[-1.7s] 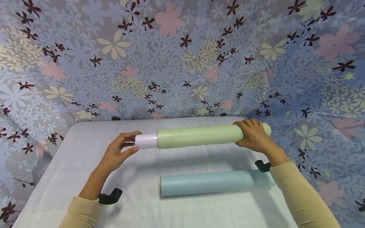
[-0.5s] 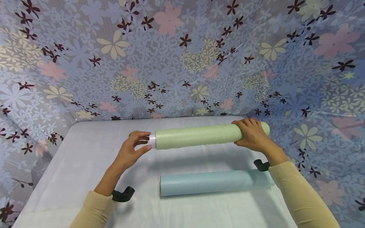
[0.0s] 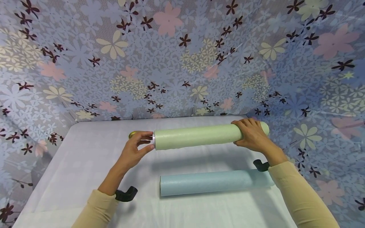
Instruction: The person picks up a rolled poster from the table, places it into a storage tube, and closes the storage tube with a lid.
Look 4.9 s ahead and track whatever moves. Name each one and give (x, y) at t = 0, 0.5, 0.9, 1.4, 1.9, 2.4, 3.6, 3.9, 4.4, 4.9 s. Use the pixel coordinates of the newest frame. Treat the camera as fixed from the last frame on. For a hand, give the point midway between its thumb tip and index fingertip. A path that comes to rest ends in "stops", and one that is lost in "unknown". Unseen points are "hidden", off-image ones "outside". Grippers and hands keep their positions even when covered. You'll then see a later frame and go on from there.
light green storage tube: (210, 135) (210, 135) (210, 135) (211, 136) (212, 135) (213, 136) (216, 137) stops
left hand: (159, 140) (161, 140) (162, 140) (162, 140) (159, 137) (147, 128) (142, 131) (141, 133) (143, 133) (142, 135)
right hand: (237, 133) (237, 133) (238, 133) (238, 133) (239, 133) (240, 134) (244, 136) (244, 136) stops

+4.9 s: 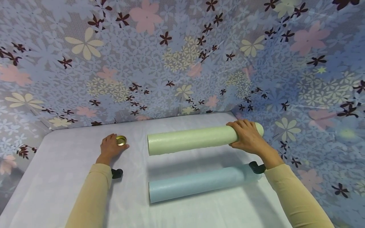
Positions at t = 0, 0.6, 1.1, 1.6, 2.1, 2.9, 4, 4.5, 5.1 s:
round gold lid: (120, 141) (119, 141) (117, 142) (116, 142) (112, 142) (109, 144) (110, 147) (119, 148) (128, 148)
left hand: (127, 139) (126, 140) (124, 140) (124, 139) (122, 139) (122, 138) (126, 140) (132, 141) (140, 141)

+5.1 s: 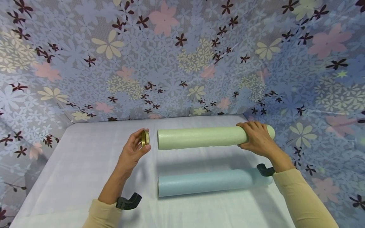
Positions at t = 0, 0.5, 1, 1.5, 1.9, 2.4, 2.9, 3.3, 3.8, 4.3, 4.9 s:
round gold lid: (145, 139) (151, 139) (155, 140) (154, 140) (154, 140) (155, 140) (155, 140) (154, 140) (154, 140) (152, 139) hidden
left hand: (153, 137) (158, 138) (161, 139) (161, 138) (161, 138) (162, 139) (163, 139) (163, 139) (162, 138) (158, 136) (167, 136)

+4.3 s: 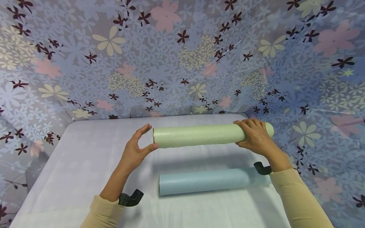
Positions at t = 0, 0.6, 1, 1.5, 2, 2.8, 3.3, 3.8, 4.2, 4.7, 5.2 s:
light green storage tube: (212, 134) (212, 135) (214, 136) (213, 139) (211, 144) (210, 151) (209, 154) (208, 155) stops
left hand: (159, 135) (168, 134) (175, 139) (176, 143) (177, 147) (179, 153) (178, 155) (176, 156) stops
right hand: (239, 133) (239, 133) (240, 134) (239, 137) (237, 142) (235, 149) (233, 153) (231, 155) stops

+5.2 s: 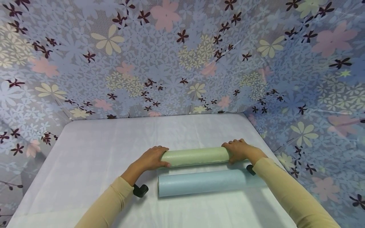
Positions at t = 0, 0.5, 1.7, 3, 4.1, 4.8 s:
left hand: (175, 157) (172, 150) (134, 150) (131, 162) stops
right hand: (230, 155) (230, 152) (225, 141) (208, 160) stops

